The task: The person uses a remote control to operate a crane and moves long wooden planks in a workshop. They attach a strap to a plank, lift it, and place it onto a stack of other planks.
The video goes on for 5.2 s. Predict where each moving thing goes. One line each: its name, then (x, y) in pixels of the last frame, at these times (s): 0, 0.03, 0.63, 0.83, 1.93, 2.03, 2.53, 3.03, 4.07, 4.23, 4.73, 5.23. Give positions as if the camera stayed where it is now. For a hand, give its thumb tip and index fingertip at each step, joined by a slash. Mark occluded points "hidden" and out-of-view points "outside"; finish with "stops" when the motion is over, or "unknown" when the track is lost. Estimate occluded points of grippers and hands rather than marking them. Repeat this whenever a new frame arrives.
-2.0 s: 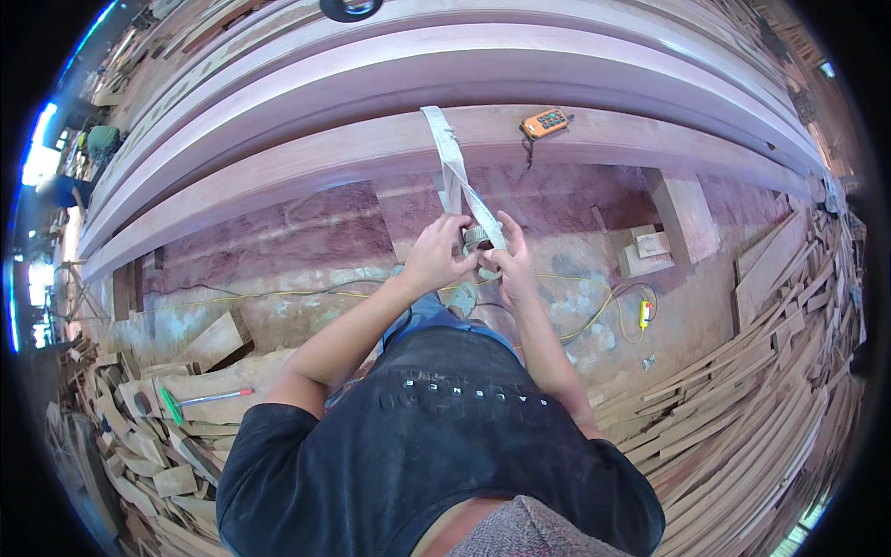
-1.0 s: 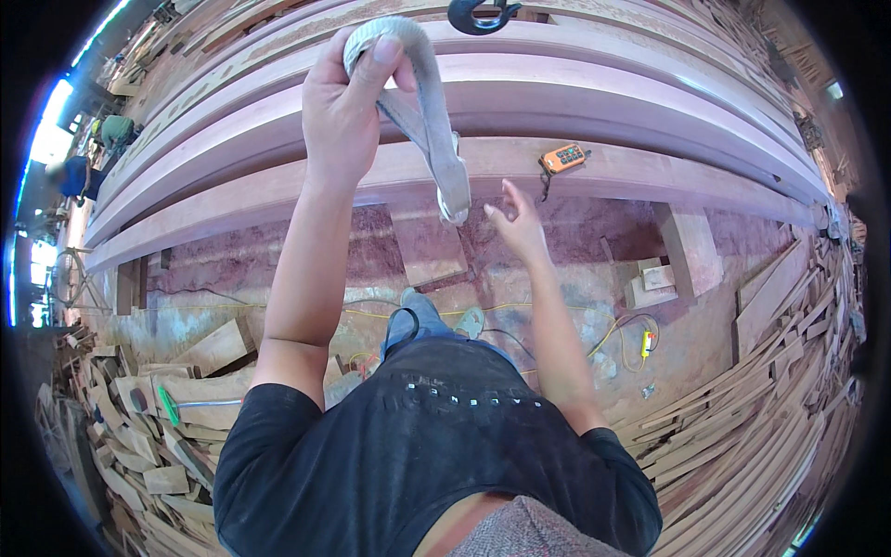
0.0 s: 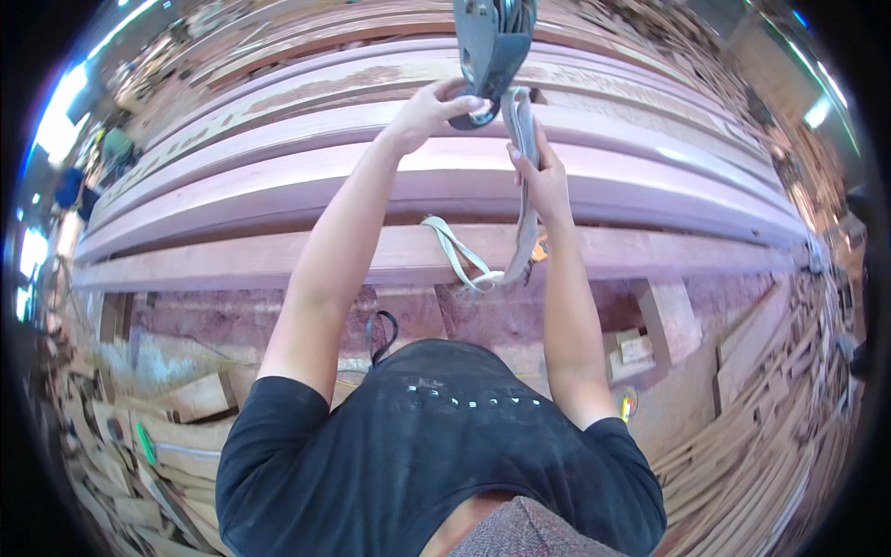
white lifting strap: (526, 209) (525, 207) (481, 210) (461, 214) (456, 205) (455, 206) (444, 201) (442, 201) (437, 230) (436, 232) (438, 193) (427, 184)
orange crane remote control: (542, 248) (542, 248) (542, 248) (542, 248) (541, 245) (542, 244) (544, 243) (544, 240) (507, 325) (491, 333) (492, 332) (499, 352)
crane hook with pulley block: (490, 58) (487, 55) (452, 50) (455, 54) (428, 53) (426, 52) (405, 53) (404, 47) (479, 43) (474, 40) outside hidden
left hand: (485, 111)/(480, 92) (482, 107)/(481, 90) (453, 109)/(462, 99) (441, 115)/(446, 111) (458, 136)/(444, 126) (455, 134)/(442, 126) (441, 130)/(425, 123) (437, 125)/(421, 114) (466, 138)/(458, 120) (463, 138)/(452, 123) (453, 156)/(448, 147) (446, 212)/(442, 208)
right hand: (516, 157)/(537, 128) (512, 156)/(527, 129) (463, 182)/(453, 157) (468, 211)/(463, 187) (526, 237)/(534, 248) (528, 237)/(535, 249) (533, 236)/(539, 248) (544, 229)/(540, 234) (518, 289)/(501, 298) (503, 301)/(489, 311) (496, 302)/(483, 314) (504, 319)/(488, 333)

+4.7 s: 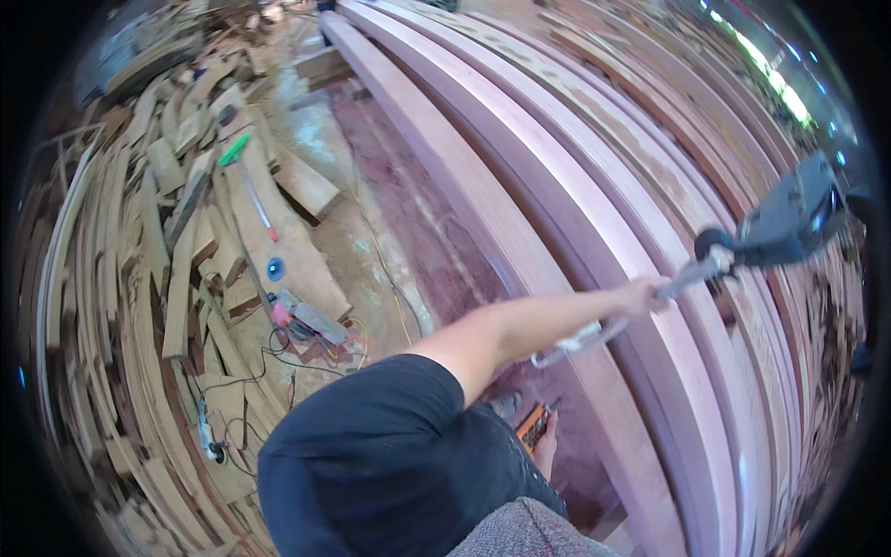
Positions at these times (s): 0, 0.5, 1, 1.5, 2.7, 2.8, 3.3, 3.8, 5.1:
white lifting strap: (626, 317) (646, 311) (633, 331) (637, 325) (603, 275) (601, 272) (613, 287) (613, 292) (603, 299)
orange crane remote control: (532, 427) (519, 443) (502, 460) (500, 460) (525, 452) (529, 453) (509, 452) (528, 439) (538, 435)
left hand: (662, 311)/(665, 301) (611, 331)/(611, 326) (576, 340)/(587, 328) (585, 342)/(576, 311) (581, 295)/(582, 293) (579, 292)/(578, 288) (586, 312)/(577, 302) (586, 313)/(578, 304) (545, 338)/(537, 337)
right hand: (556, 415)/(539, 410) (547, 430)/(527, 424) (532, 454)/(515, 444) (530, 455)/(511, 445) (539, 442)/(522, 436) (542, 443)/(526, 436) (532, 442)/(517, 436) (547, 432)/(533, 428) (561, 426)/(546, 419)

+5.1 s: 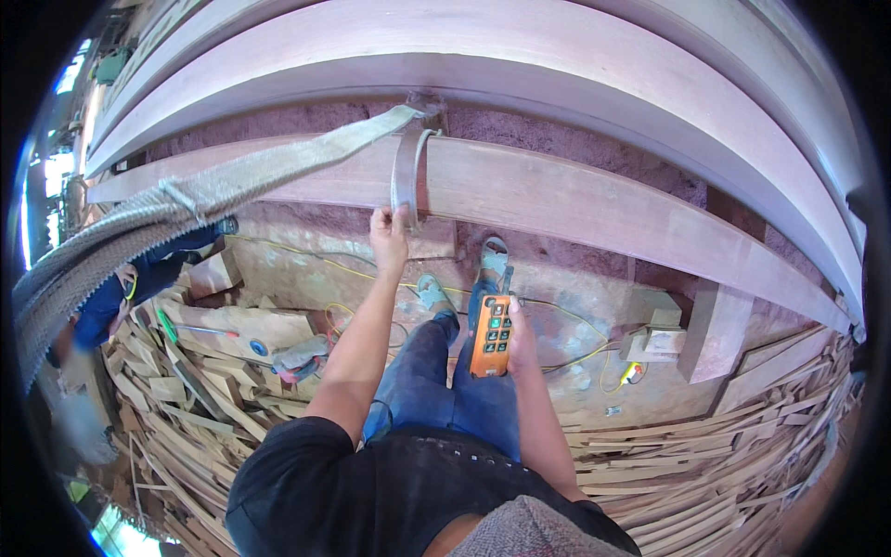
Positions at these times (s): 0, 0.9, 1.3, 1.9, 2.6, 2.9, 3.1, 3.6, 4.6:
white lifting strap: (365, 132) (400, 122) (398, 142) (341, 169) (320, 187) stops
orange crane remote control: (491, 336) (508, 350) (505, 381) (518, 380) (524, 366) (520, 353) (515, 335) (450, 339) (342, 342)
left hand: (406, 208)/(400, 212) (431, 173)/(424, 149) (438, 166)/(428, 141) (447, 163)/(435, 137) (462, 166)/(447, 136) (452, 284)/(442, 261) (420, 371)/(417, 365) (408, 387)/(407, 382) (383, 411)/(388, 406)
right hand: (512, 300)/(488, 304) (529, 317)/(507, 319) (519, 351)/(503, 353) (535, 351)/(515, 355) (527, 348)/(515, 352) (510, 325)/(507, 335) (496, 325)/(504, 329) (456, 345)/(470, 336) (337, 354)/(352, 338)

